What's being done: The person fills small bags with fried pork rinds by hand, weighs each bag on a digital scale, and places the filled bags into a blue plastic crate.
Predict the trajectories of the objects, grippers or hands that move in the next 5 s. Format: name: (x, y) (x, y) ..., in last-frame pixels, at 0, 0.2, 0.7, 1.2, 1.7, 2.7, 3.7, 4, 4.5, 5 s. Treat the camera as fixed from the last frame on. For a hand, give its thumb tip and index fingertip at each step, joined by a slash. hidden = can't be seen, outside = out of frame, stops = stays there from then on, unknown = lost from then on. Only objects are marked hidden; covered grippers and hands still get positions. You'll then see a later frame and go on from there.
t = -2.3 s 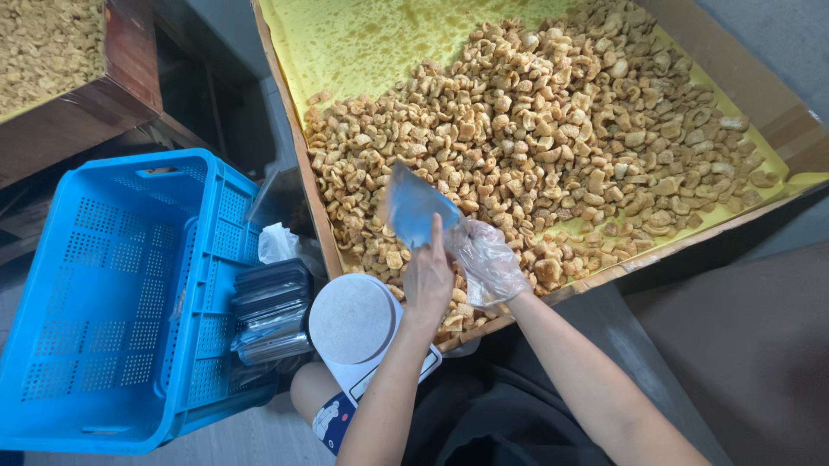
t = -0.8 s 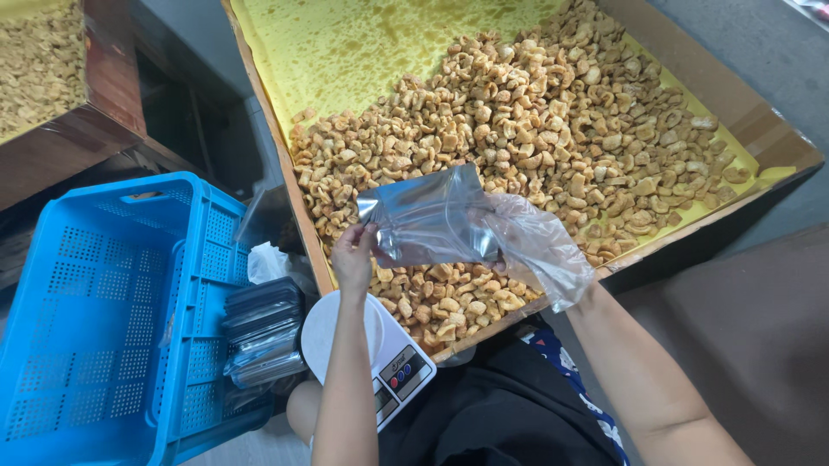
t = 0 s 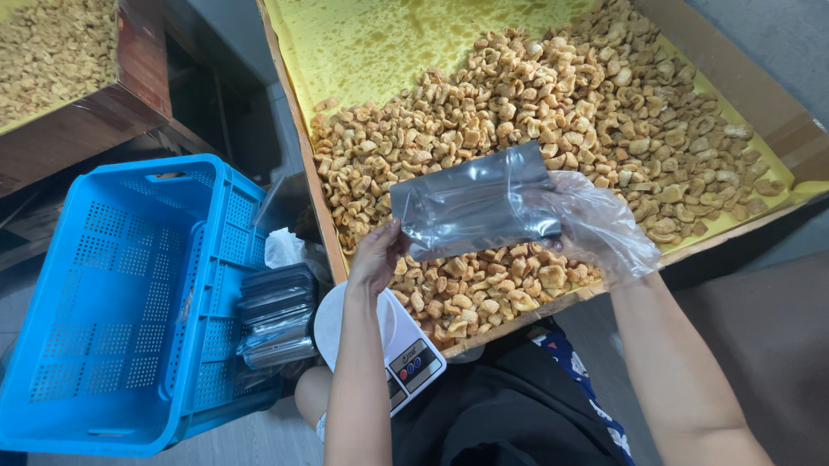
clear and silver zip pouch: (473, 202) (457, 210) (421, 201) (401, 209) (401, 203) (544, 179) (518, 183) (504, 191) (483, 175) (501, 169)
left hand: (394, 222)/(403, 229) (399, 222)/(404, 220) (404, 218)/(414, 208) (373, 224)/(376, 184) (374, 219)/(378, 180) (509, 190)/(521, 149) (480, 192)/(490, 157) (471, 196)/(481, 161) (444, 189)/(454, 148) (467, 180)/(482, 136)
right hand: (523, 195)/(525, 197) (494, 212)/(494, 196) (435, 232)/(422, 200) (514, 172)/(507, 166) (483, 181)/(481, 167) (746, 173)/(761, 166) (634, 159)/(633, 164) (563, 161)/(553, 168) (743, 167)/(743, 172) (608, 223)/(609, 228)

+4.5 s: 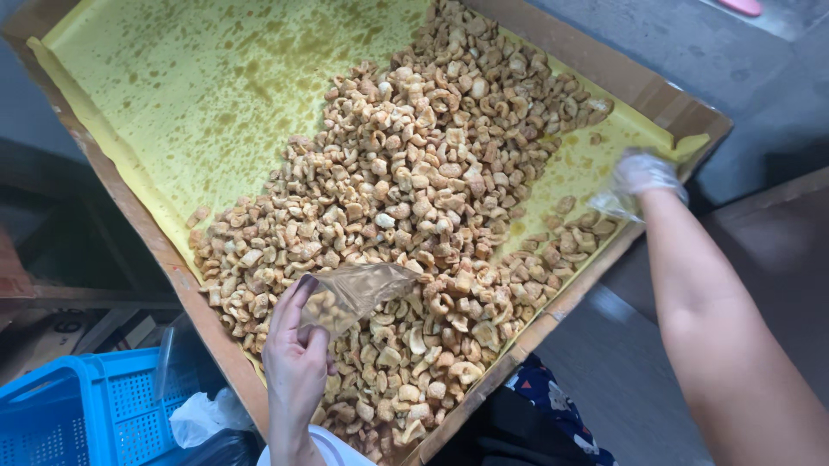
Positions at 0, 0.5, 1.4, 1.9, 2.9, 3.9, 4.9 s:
clear and silver zip pouch: (355, 294) (369, 283) (361, 271) (364, 280) (303, 335) (310, 327) (302, 335)
left hand: (316, 331)/(311, 279) (336, 311)/(335, 257) (318, 312)/(313, 264) (316, 321)/(310, 279) (252, 396)/(242, 346) (266, 377)/(254, 327) (262, 389)/(248, 341)
right hand: (615, 152)/(618, 153) (520, 237)/(523, 240) (602, 96)/(609, 106) (524, 144)/(527, 144) (453, 225)/(451, 208) (425, 261)/(422, 267) (569, 211)/(570, 206)

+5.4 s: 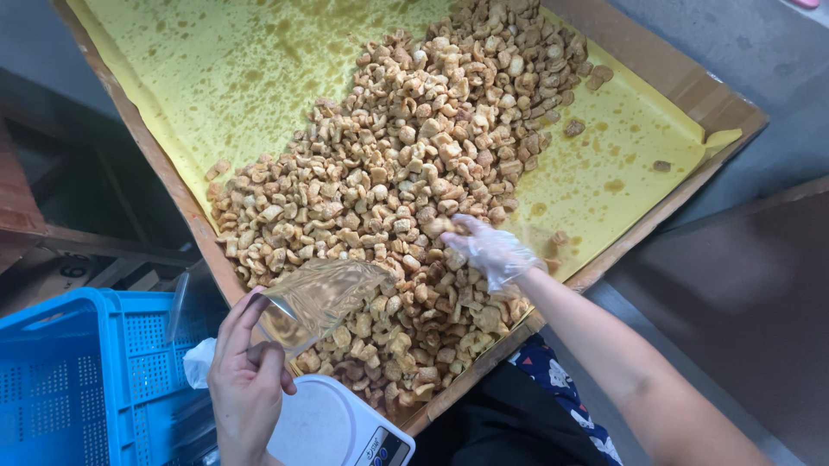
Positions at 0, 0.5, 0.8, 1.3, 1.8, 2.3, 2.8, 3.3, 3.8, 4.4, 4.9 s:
clear and silver zip pouch: (319, 300) (284, 321) (278, 344) (257, 370) (274, 344) (324, 309) (316, 301) (286, 307) (289, 310) (333, 300) (318, 310)
handful of fried pork rinds: hidden hidden hidden hidden (374, 273) (293, 271) hidden hidden hidden hidden hidden
handful of fried pork rinds: hidden hidden hidden hidden hidden hidden hidden hidden (390, 285) (289, 303) hidden
left hand: (274, 348)/(266, 297) (231, 386)/(218, 329) (241, 393)/(228, 331) (228, 412)/(216, 353) (249, 378)/(239, 316) (317, 302)/(312, 263) (298, 310)/(276, 260) (260, 326)/(238, 277) (270, 329)/(243, 277) (321, 313)/(305, 269) (296, 329)/(280, 276)
right hand: (443, 234)/(455, 218) (407, 229)/(392, 215) (461, 241)/(447, 222) (362, 303)/(341, 265) (358, 281)/(354, 260) (272, 223)/(269, 211) (288, 255)/(281, 237) (407, 357)/(374, 309) (379, 295)/(369, 265) (249, 252)/(253, 231) (311, 156)/(298, 170)

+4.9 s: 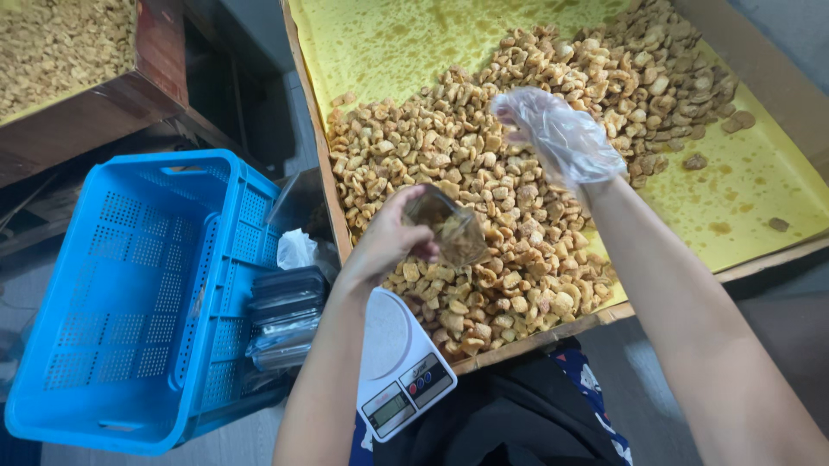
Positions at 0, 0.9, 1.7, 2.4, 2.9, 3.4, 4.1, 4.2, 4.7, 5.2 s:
clear and silver zip pouch: (448, 228) (408, 221) (391, 217) (425, 228) (444, 220) (415, 223) (413, 220) (415, 217) (430, 224) (402, 234)
handful of fried pork rinds: hidden hidden hidden (445, 170) (425, 202) hidden hidden hidden hidden hidden
handful of fried pork rinds: hidden hidden hidden hidden hidden hidden (485, 198) (477, 173) (413, 204) hidden
left hand: (430, 235)/(422, 189) (388, 237)/(378, 190) (374, 236)/(364, 190) (411, 231)/(404, 187) (417, 216)/(417, 177) (393, 229)/(398, 185) (389, 219)/(386, 176) (392, 220)/(389, 175) (405, 221)/(407, 184) (374, 232)/(375, 192)
right hand: (514, 82)/(486, 97) (463, 179)/(474, 184) (444, 221)/(426, 187) (450, 165)/(436, 161) (415, 173)/(390, 154) (487, 210)/(477, 197) (489, 211)/(487, 217) (476, 192)/(465, 186) (420, 177)/(394, 135) (478, 214)/(474, 190)

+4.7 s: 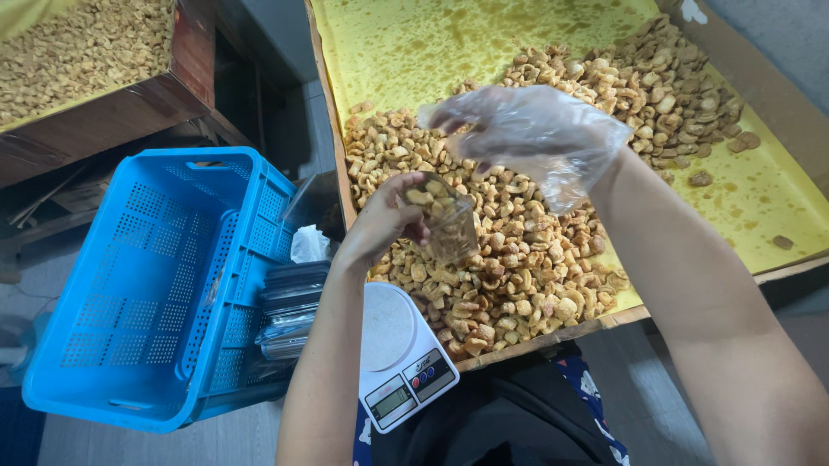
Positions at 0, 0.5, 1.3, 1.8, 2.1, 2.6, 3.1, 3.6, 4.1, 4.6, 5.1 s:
clear and silver zip pouch: (444, 217) (418, 225) (352, 322) (350, 339) (362, 333) (370, 331) (360, 334) (361, 232) (398, 226) (391, 242) (385, 261)
left hand: (421, 213)/(424, 178) (391, 221)/(393, 184) (324, 330)/(309, 288) (323, 325)/(316, 309) (360, 316)/(332, 303) (356, 311)/(325, 304) (366, 374)/(334, 343) (313, 202)/(294, 213) (361, 221)/(352, 200) (363, 237)/(344, 240) (360, 269)/(374, 250)
right hand: (444, 159)/(420, 121) (493, 208)/(489, 186) (450, 287)/(443, 274) (471, 289)/(455, 276) (459, 289)/(452, 277) (464, 291)/(454, 278) (508, 263)/(500, 259) (458, 281)/(440, 282) (456, 251)/(435, 248) (445, 257)/(429, 248) (440, 267)/(423, 256)

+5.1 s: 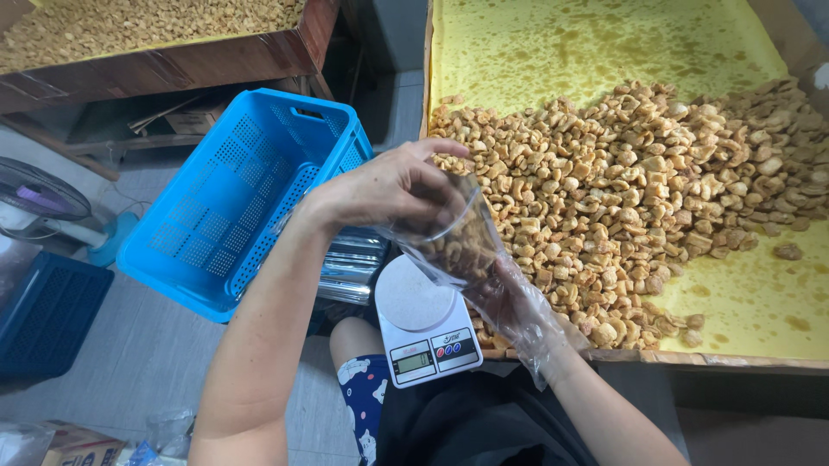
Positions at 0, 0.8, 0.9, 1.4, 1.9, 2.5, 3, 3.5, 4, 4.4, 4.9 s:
clear and silver zip pouch: (453, 233) (445, 223) (436, 235) (461, 379) (456, 394) (461, 397) (465, 397) (467, 390) (409, 311) (226, 167) (264, 149)
left hand: (440, 225)/(455, 213) (438, 194)/(417, 193) (428, 197)/(415, 196) (448, 327)/(430, 324) (422, 351)/(420, 353) (432, 341)/(433, 319) (450, 338)/(447, 327) (417, 337)/(405, 335) (370, 256)/(389, 252) (191, 147)/(202, 124) (263, 160)/(250, 133)
right hand: (499, 258)/(483, 246) (483, 268)/(460, 261) (476, 284)/(453, 281) (467, 324)/(467, 307) (455, 338)/(471, 324) (482, 326)/(470, 310) (475, 327)/(471, 322) (481, 318)/(475, 319) (420, 243)/(415, 232) (241, 120)/(217, 111) (260, 121)/(255, 119)

